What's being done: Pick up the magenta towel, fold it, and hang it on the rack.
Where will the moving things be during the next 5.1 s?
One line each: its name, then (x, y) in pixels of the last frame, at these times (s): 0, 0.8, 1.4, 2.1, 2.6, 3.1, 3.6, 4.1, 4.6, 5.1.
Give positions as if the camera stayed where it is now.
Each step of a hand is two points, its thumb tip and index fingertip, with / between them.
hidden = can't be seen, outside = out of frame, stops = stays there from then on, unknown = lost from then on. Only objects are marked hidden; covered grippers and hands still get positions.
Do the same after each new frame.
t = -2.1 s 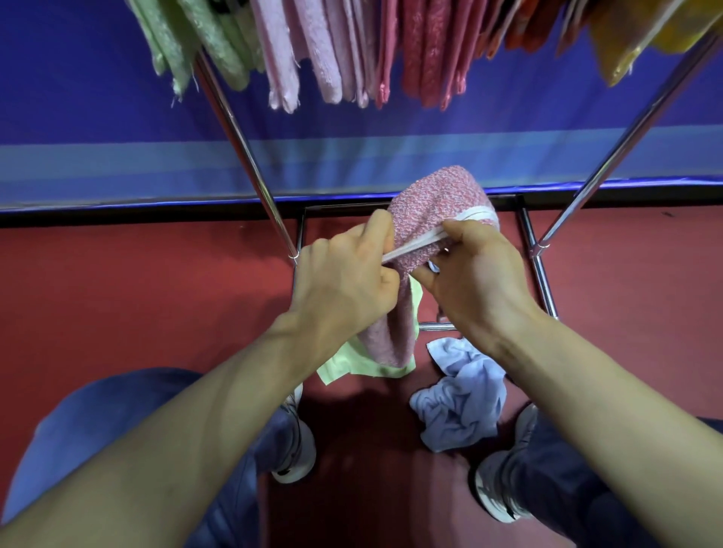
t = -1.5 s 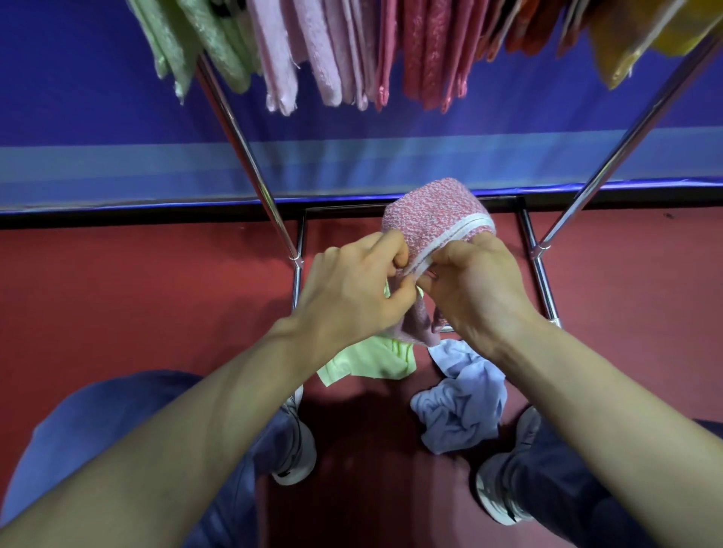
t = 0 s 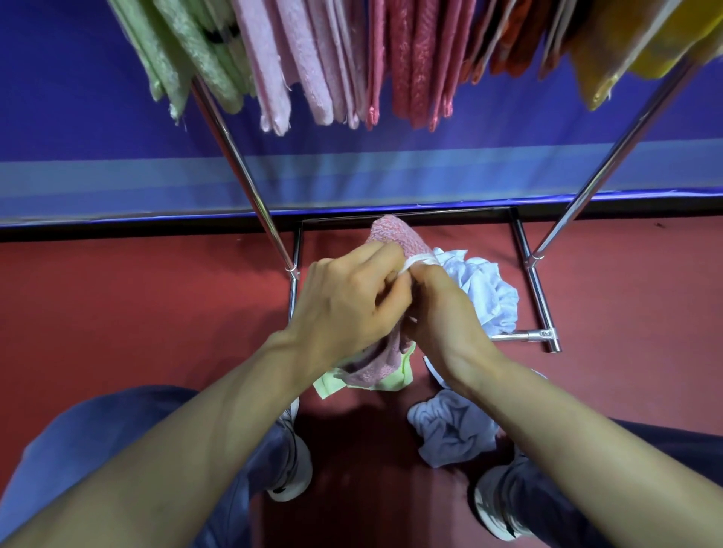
magenta speckled towel with white trim: (398, 237) (417, 228) (422, 227) (423, 233) (428, 225) (427, 218) (427, 211) (424, 211) (419, 216) (420, 220)
left hand: (399, 264)/(383, 282) (387, 300)/(388, 283) (398, 302)/(380, 294) (406, 316)/(381, 312) (382, 285)/(358, 290) (397, 300)/(377, 288) (407, 332)/(387, 330) (349, 297)/(336, 280) (359, 288)/(357, 254) (411, 277)/(360, 213)
right hand: (400, 273)/(394, 289) (429, 239)/(427, 249) (416, 282)/(431, 267) (420, 290)/(439, 271) (414, 291)/(425, 279) (428, 240)/(434, 227) (443, 222)/(450, 221) (452, 219)/(459, 213) (428, 234)/(430, 226) (410, 260)/(405, 238)

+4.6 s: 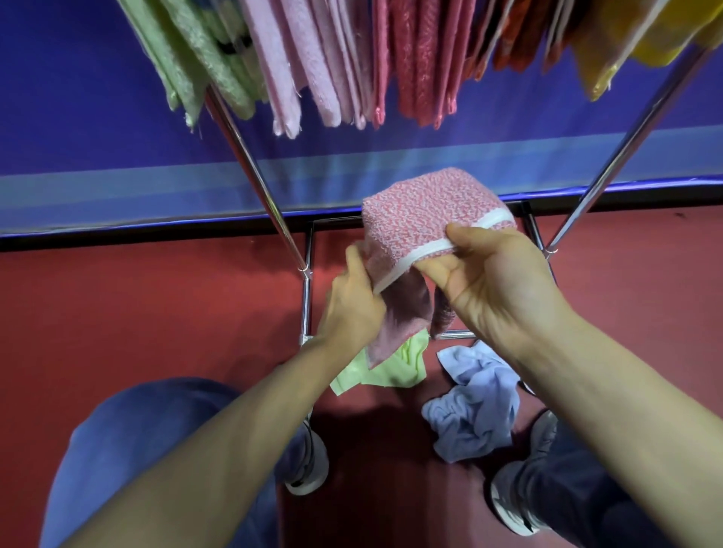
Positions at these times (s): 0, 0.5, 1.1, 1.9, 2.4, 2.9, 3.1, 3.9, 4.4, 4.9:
magenta speckled towel with white trim: (427, 211) (428, 216) (423, 218) (434, 241) (411, 299) (396, 281) (420, 275) (420, 291) (428, 286) (382, 283)
left hand: (370, 285)/(368, 252) (420, 272)/(369, 211) (390, 261)/(378, 190) (414, 289)/(414, 267) (412, 265)/(404, 232) (393, 244)/(377, 216) (418, 253)/(401, 216) (428, 267)/(430, 262) (442, 301)/(434, 284) (367, 215)/(369, 225)
right hand: (436, 228)/(437, 221) (418, 254)/(413, 233) (423, 250)/(423, 250) (467, 200)/(452, 202) (421, 249)/(390, 254) (411, 263)/(393, 264) (436, 254)/(410, 256) (440, 299)/(388, 264) (444, 288)/(397, 274) (420, 301)/(397, 276)

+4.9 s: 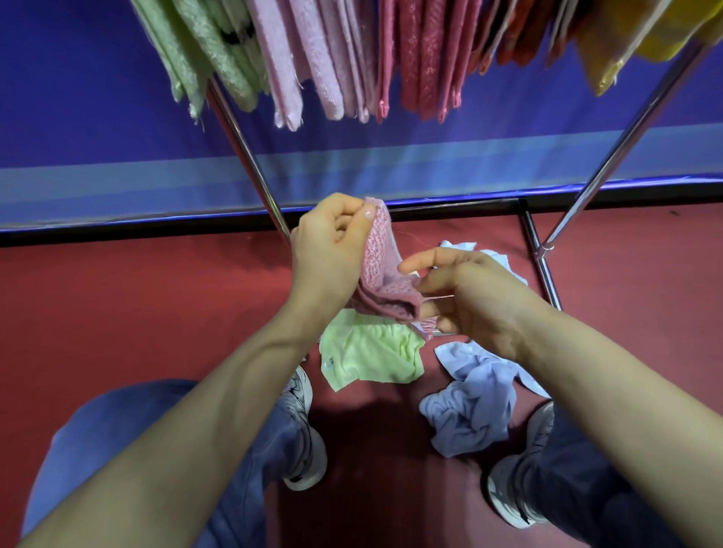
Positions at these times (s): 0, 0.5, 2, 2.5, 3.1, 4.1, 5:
magenta speckled towel with white trim: (384, 277) (369, 264) (403, 310) (418, 295) (423, 273) hidden (515, 395)
left hand: (369, 209)/(371, 219) (324, 205)/(334, 213) (406, 254)/(412, 254) (427, 268)/(409, 232) (412, 247)/(373, 217) unknown
right hand: (421, 296)/(399, 270) (387, 278)/(407, 284) (402, 279)/(422, 245) (418, 253)/(444, 249) (428, 231)/(460, 232) unknown

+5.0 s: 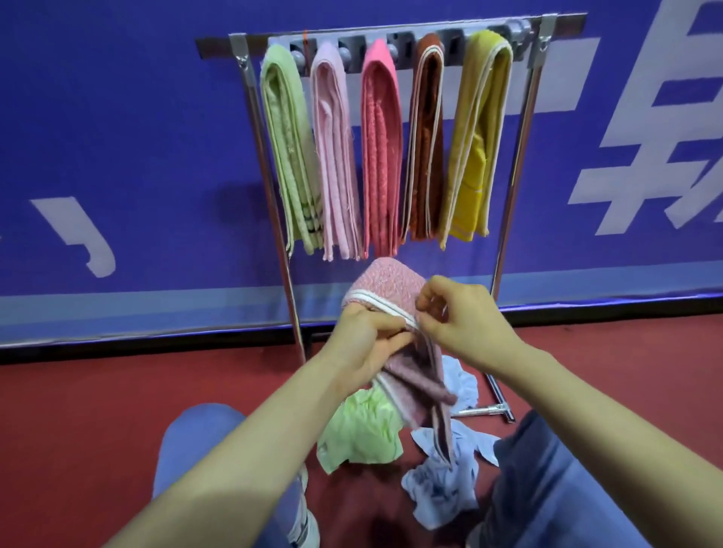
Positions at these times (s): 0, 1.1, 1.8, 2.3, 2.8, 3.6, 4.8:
magenta speckled towel with white trim: (395, 296) (392, 318) (390, 362) (382, 320) (392, 342) (377, 351) (355, 339)
left hand: (404, 324)/(412, 306) (395, 347)/(407, 345) (367, 320)/(381, 333) (382, 344)/(384, 327) (390, 343)/(393, 344) (370, 313)/(348, 307) (341, 316)/(344, 309)
right hand: (424, 318)/(424, 310) (418, 357)/(395, 345) (389, 346)/(387, 359) (393, 293)/(375, 295) (414, 282)/(409, 286) (380, 335)/(376, 339) (380, 337)/(375, 330)

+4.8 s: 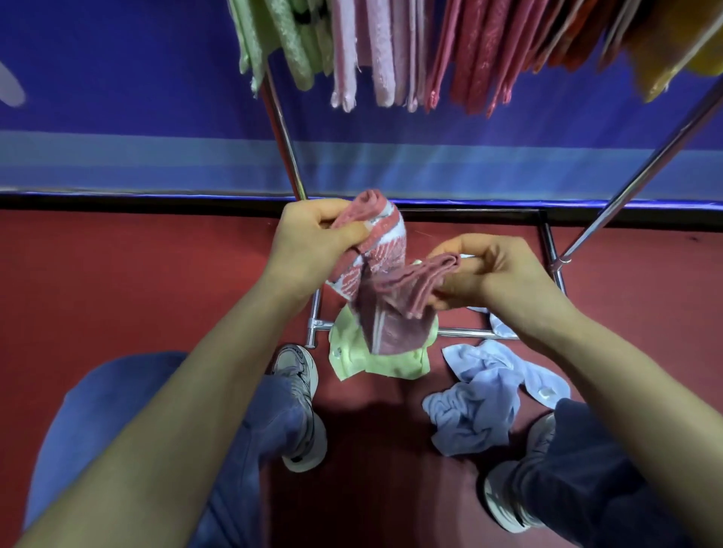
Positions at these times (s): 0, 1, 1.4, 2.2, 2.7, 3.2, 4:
magenta speckled towel with white trim: (386, 282) (404, 312) (386, 337) (416, 324) (421, 316) (415, 315) (400, 324)
left hand: (365, 233)/(372, 220) (405, 293)/(421, 274) (380, 267)/(371, 274) (404, 301)/(415, 282) (393, 270)/(410, 261) (399, 277)/(409, 269) (395, 275)/(403, 268)
right hand: (435, 285)/(428, 272) (431, 283)/(409, 265) (420, 320)/(397, 315) (438, 289)/(426, 277) (437, 267)/(443, 253) (446, 267)/(454, 257) (432, 276)/(434, 268)

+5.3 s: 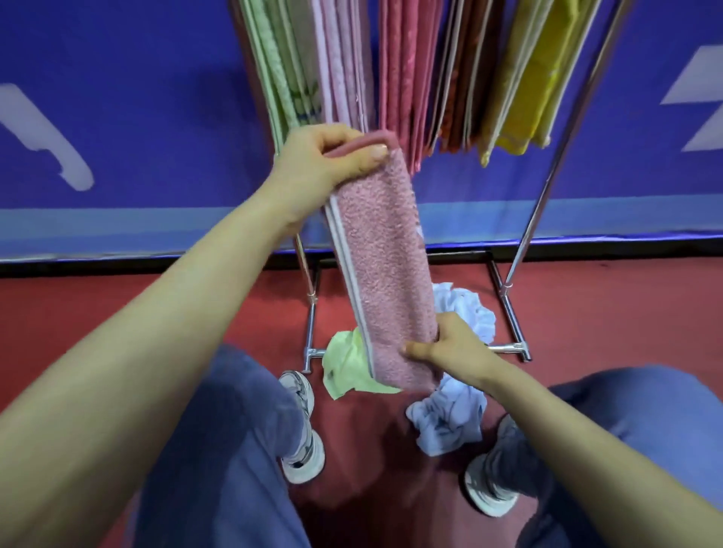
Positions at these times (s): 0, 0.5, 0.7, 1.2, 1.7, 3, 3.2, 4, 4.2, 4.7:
magenta speckled towel with white trim: (384, 266) (399, 299) (429, 309) (542, 234) outside (722, 10) outside outside outside outside
left hand: (385, 157)/(377, 161) (306, 272)/(300, 298) (358, 324)/(351, 337) (573, 175)/(553, 180) outside outside outside outside outside outside
right hand: (401, 351)/(409, 347) (472, 286)/(476, 274) (450, 264)/(456, 263) (543, 133)/(549, 151) outside outside outside outside outside outside

